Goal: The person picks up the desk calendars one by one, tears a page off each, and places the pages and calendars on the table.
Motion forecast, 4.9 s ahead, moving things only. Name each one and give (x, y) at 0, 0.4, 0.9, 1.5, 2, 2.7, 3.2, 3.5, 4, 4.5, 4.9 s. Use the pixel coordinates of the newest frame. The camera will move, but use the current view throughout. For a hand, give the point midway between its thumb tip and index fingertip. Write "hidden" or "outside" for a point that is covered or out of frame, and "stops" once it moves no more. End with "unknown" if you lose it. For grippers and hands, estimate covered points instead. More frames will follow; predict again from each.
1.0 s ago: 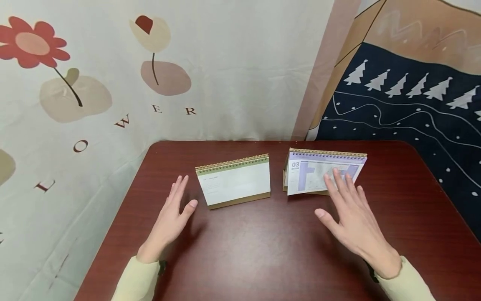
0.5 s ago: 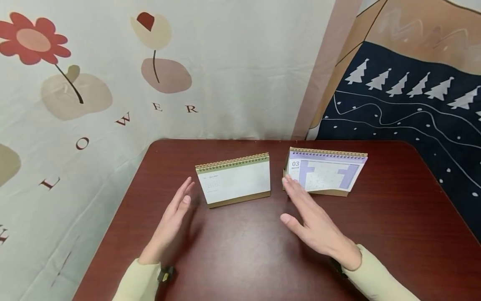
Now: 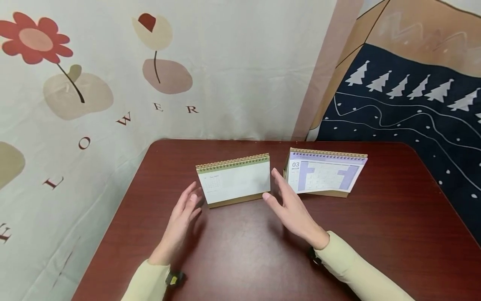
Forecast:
green desk calendar: (234, 180) (234, 180) (235, 180) (235, 181) (237, 173) (240, 171) (241, 169) (237, 163) (240, 162) stops
left hand: (189, 190) (196, 195) (199, 200) (201, 199) (199, 189) (200, 184) (201, 186) (203, 185) (206, 183) stops
right hand: (262, 182) (261, 179) (259, 180) (260, 181) (265, 174) (271, 170) (274, 166) (265, 169) (221, 187) (218, 186) (219, 184)

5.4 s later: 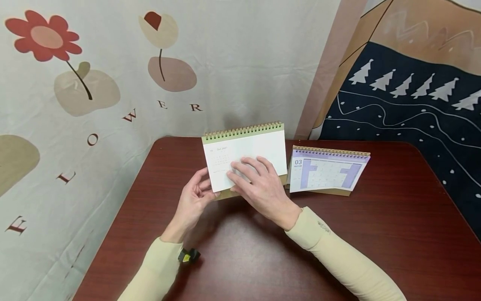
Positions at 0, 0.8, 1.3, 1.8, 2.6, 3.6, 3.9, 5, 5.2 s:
right hand: (223, 180) (229, 181) (229, 182) (231, 184) (231, 188) (232, 185) (232, 183) (239, 173) (244, 168)

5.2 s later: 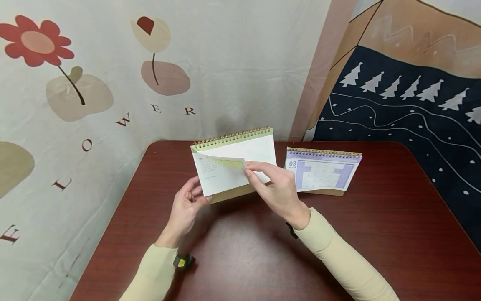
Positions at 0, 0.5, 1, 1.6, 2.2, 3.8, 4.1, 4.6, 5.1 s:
green desk calendar: (235, 166) (236, 168) (236, 173) (235, 177) (238, 182) (222, 177) (226, 166) (225, 157) (225, 152)
green-edged calendar page: (238, 156) (239, 155) (240, 146) (242, 145) (248, 150) hidden (339, 111) (321, 142) (310, 157)
left hand: (204, 187) (202, 188) (201, 191) (200, 194) (200, 200) (188, 195) (191, 187) (194, 178) (196, 172)
right hand: (239, 170) (246, 161) (248, 136) (250, 129) (252, 130) unknown

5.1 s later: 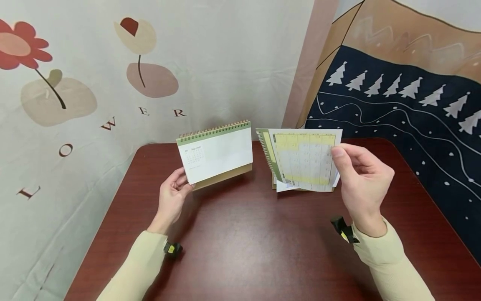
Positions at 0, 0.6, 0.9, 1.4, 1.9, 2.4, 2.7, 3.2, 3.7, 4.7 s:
green desk calendar: (216, 155) (218, 155) (220, 155) (219, 156) (218, 156) (218, 158) (217, 157) (218, 158) (219, 162) (211, 167)
green-edged calendar page: (301, 159) (294, 179) (286, 189) (268, 197) (260, 207) (263, 212) (260, 212) (253, 208) (252, 208) (248, 226)
right hand: (328, 147) (312, 171) (299, 181) (277, 200) (260, 211) (245, 224) (239, 225) (235, 226) (242, 238) (242, 263)

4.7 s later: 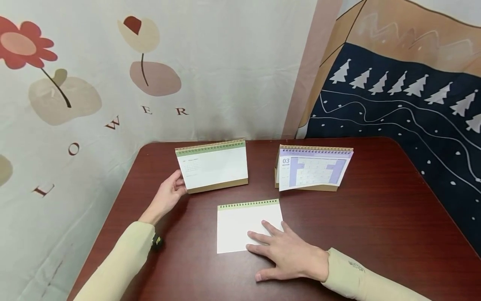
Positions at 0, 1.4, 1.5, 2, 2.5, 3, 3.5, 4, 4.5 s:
left hand: (182, 181) (242, 174) (249, 171) (261, 161) (264, 163) (265, 166) (266, 167) (270, 167) (277, 172)
right hand: (244, 263) (345, 165) (347, 163) (347, 157) (343, 156) (341, 154) (341, 151) (346, 147) (348, 145)

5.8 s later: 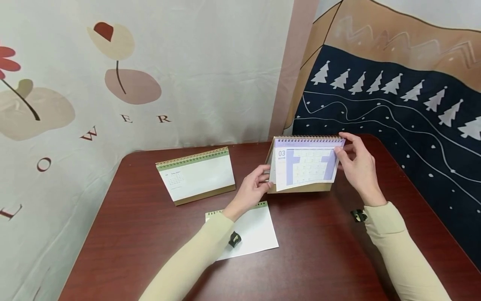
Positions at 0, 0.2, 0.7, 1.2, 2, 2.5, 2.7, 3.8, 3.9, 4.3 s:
purple desk calendar: (307, 165) (305, 164) (298, 162) (297, 161) (297, 161) (297, 161) (297, 161) (297, 160) (296, 160) (293, 158)
left hand: (266, 176) (265, 177) (260, 178) (258, 177) (259, 177) (259, 178) (258, 178) (258, 176) stops
right hand: (333, 140) (334, 138) (328, 144) (292, 175) (283, 180) (284, 181) (285, 181) (286, 181) (286, 180) (287, 175)

